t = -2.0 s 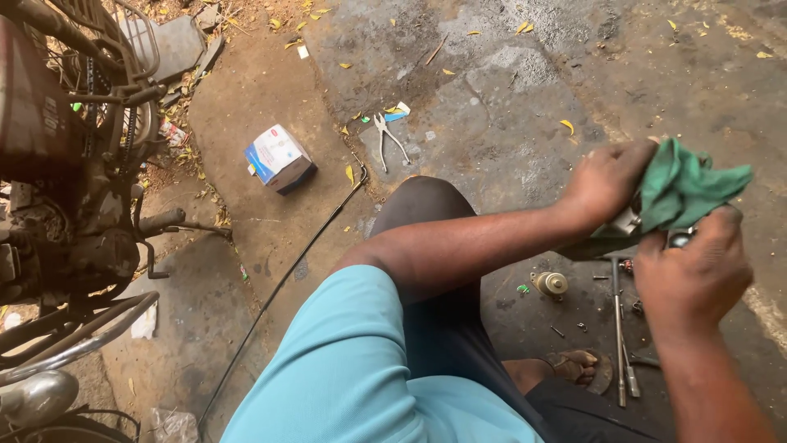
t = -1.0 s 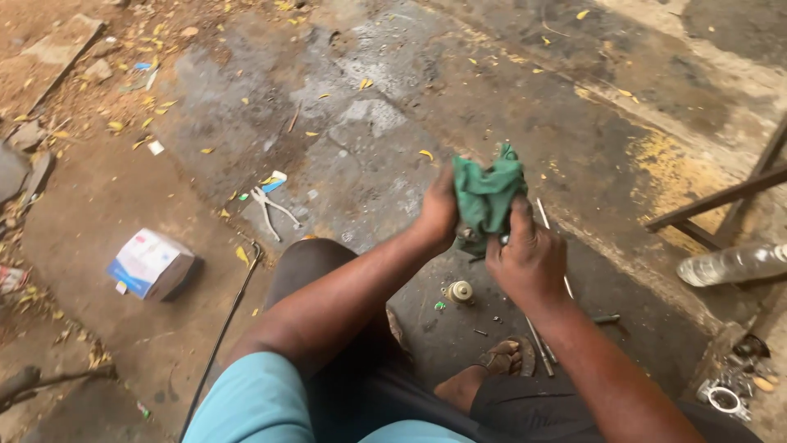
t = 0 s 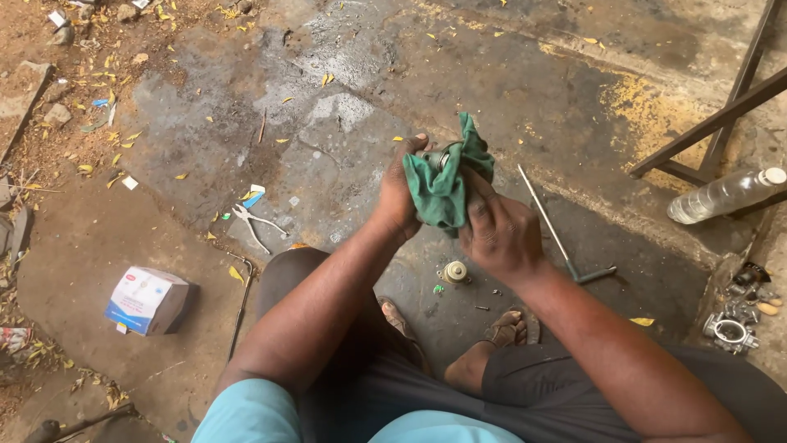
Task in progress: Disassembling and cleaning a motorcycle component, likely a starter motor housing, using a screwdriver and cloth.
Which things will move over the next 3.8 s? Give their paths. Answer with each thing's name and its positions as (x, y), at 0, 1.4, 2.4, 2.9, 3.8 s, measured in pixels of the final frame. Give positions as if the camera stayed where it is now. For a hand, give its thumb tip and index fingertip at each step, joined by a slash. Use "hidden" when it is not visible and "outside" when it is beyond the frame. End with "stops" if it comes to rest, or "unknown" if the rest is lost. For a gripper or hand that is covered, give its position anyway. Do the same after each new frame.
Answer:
metal starter motor housing: (446, 160) (448, 183) (430, 174) (446, 184) (435, 167)
green cloth rag: (445, 182) (508, 167) (482, 275) (472, 322) (472, 322)
green-handled screwdriver: hidden (565, 183) (558, 244) (553, 286) (514, 187)
left hand: (420, 138)/(443, 150) (427, 141)/(459, 153) (409, 140)/(450, 147) (421, 151)/(462, 162) (406, 145)/(444, 148)
right hand: (457, 208)/(464, 170) (529, 165)/(526, 157) (478, 287)/(464, 278) (519, 303)/(503, 295) (526, 212)/(522, 184)

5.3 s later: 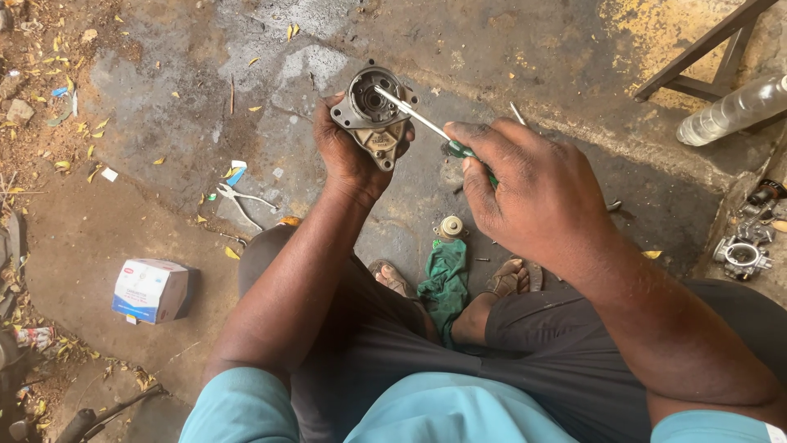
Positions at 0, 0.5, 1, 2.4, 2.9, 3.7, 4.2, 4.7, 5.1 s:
metal starter motor housing: (375, 108) (378, 125) (399, 170) (381, 128) (387, 142) (415, 133) (426, 119) (418, 121) (400, 110)
green-handled screwdriver: (445, 137) (451, 138) (480, 159) hidden hidden (560, 201) (560, 201) (560, 201) hidden
flat steel scraper tool: (546, 246) (546, 246) (546, 246) (546, 246) (546, 246) (546, 246) (538, 234) (390, 75) (288, 132)
left hand: (337, 96)/(383, 84) (349, 91)/(397, 102) (404, 121)/(429, 150) (357, 90)/(392, 102) (348, 98)/(387, 108) (369, 90)/(419, 94) (385, 80)/(443, 81) (383, 93)/(427, 79) (359, 85)/(393, 77)
right hand: (471, 165)/(455, 130) (478, 162)/(460, 138) (527, 168)/(495, 157) unknown

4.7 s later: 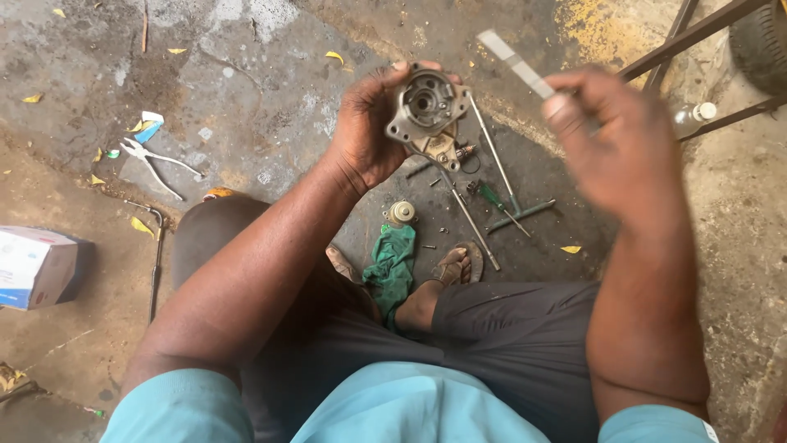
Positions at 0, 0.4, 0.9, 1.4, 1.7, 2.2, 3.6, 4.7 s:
metal starter motor housing: (428, 112) (406, 95) (405, 98) (405, 106) (401, 112) (398, 91) (389, 80) (421, 119)
flat steel scraper tool: (526, 74) (441, 127) (429, 124) (441, 125) (440, 127) (428, 122) (462, 132) (482, 160)
left hand: (400, 74)/(443, 67) (368, 57)/(402, 56) (362, 56)/(396, 62) (372, 55)/(400, 64) (377, 58)/(404, 69) (369, 58)/(388, 49) (391, 89)/(381, 67) (414, 102)/(410, 91)
right hand: (556, 105)/(552, 100) (458, 148)/(467, 127) (454, 144)/(452, 125) (454, 146)/(455, 126) (450, 148)/(450, 123) (444, 144)/(449, 119) (440, 163)/(435, 126) (454, 171)/(426, 157)

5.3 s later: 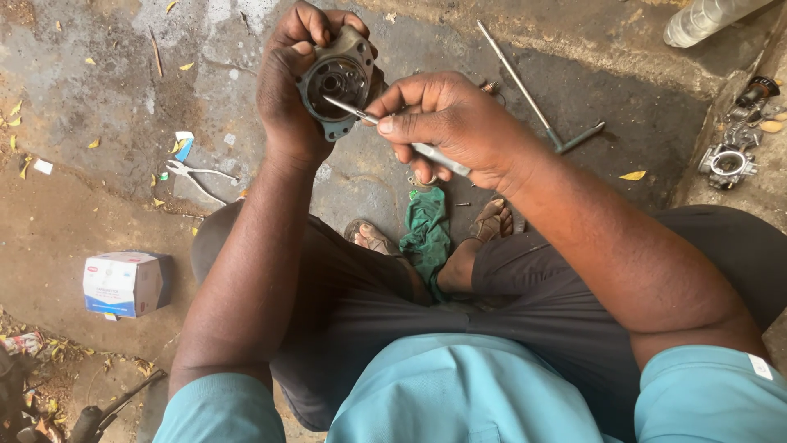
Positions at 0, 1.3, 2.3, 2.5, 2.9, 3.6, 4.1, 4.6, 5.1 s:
metal starter motor housing: (339, 84) (321, 107) (359, 85) (375, 91) hidden hidden hidden hidden hidden
green cloth rag: hidden (423, 225) (425, 221) (397, 132) (422, 127) (366, 87) (376, 88) (370, 99) (378, 101)
flat steel scraper tool: (393, 133) hidden hidden (489, 4) outside (404, 95) (393, 98) (385, 109) (390, 109)
left hand: (307, 53)/(320, 41) (277, 60)/(316, 57) (319, 42)/(345, 40) (361, 42)/(397, 58) (406, 65)/(428, 76) (324, 38)/(334, 41) (359, 43)/(365, 46) (358, 49)/(369, 48) (378, 59)/(384, 59)
right hand: (385, 126)/(373, 123) (430, 257)/(427, 253) (439, 187)/(436, 188) (425, 74)/(423, 73) (458, 20)/outside (419, 106)/(408, 89) (405, 112)/(383, 84) (395, 123)/(375, 100) (398, 126)/(379, 106)

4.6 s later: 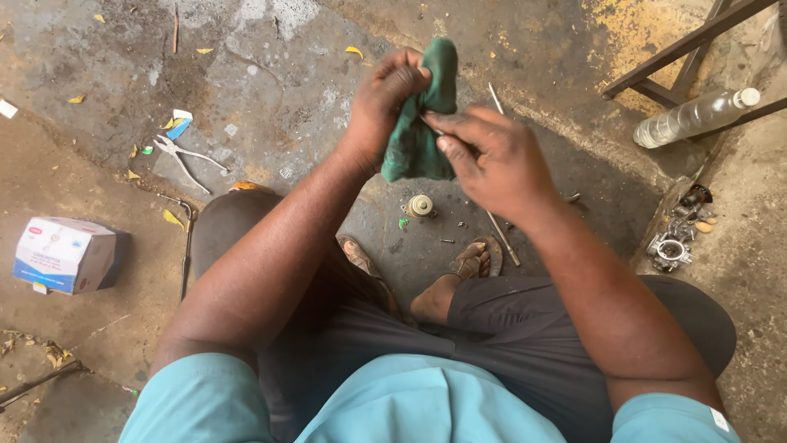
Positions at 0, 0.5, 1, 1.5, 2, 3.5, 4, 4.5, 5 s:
green cloth rag: (421, 117) (426, 121) (428, 136) (441, 108) (437, 156) (424, 158) (431, 100) (416, 122) (428, 113)
flat steel scraper tool: (435, 129) (439, 130) (439, 139) (444, 126) (455, 158) hidden (445, 137) (422, 158) (410, 165)
left hand: (417, 72)/(425, 74) (432, 85)/(435, 86) (434, 87)/(436, 89) (435, 74)/(434, 74) (448, 104)/(450, 103) (436, 80)/(436, 103) (420, 66)/(418, 80) (404, 74)/(418, 83) (417, 77)/(408, 85)
right hand: (440, 143)/(428, 118) (441, 147)/(430, 125) (446, 151)/(434, 131) (447, 138)/(440, 116) (457, 157)/(442, 141) (433, 164)/(431, 145) (422, 147)/(424, 138) (412, 156)/(413, 125) (413, 173)/(418, 124)

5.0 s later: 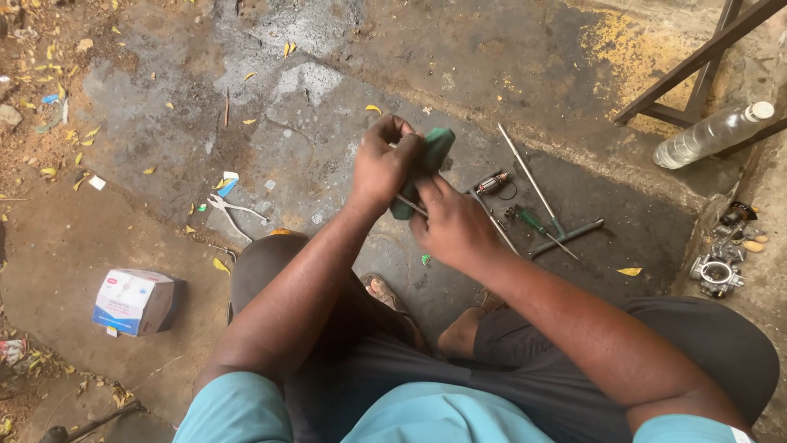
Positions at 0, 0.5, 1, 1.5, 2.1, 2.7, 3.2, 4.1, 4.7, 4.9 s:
metal starter motor housing: hidden hidden hidden hidden hidden hidden (411, 174) (413, 202) (430, 197) (432, 199)
green cloth rag: (427, 160) (421, 157) (425, 150) (418, 161) (420, 174) (418, 180) (529, 165) (508, 170) (450, 146) (454, 150)
flat steel scraper tool: (414, 207) (413, 194) (429, 185) (437, 181) hidden hidden (576, 109) (580, 115) hidden hidden
left hand: (414, 132)/(408, 138) (408, 129)/(411, 137) (396, 125)/(402, 131) (407, 137)/(412, 140) (398, 124)/(410, 132) (407, 135)/(405, 139) (401, 130)/(417, 137) (412, 161)/(458, 150) (438, 155)/(453, 160) (437, 160)/(452, 149)
right hand: (418, 213)/(417, 170) (421, 210)/(414, 167) (409, 219)/(405, 176) (414, 201)/(415, 184) (437, 192)/(410, 167) (429, 203)/(423, 189) (562, 106)/(548, 101) (519, 122)/(518, 129) (481, 165)/(486, 166) (469, 178)/(477, 177)

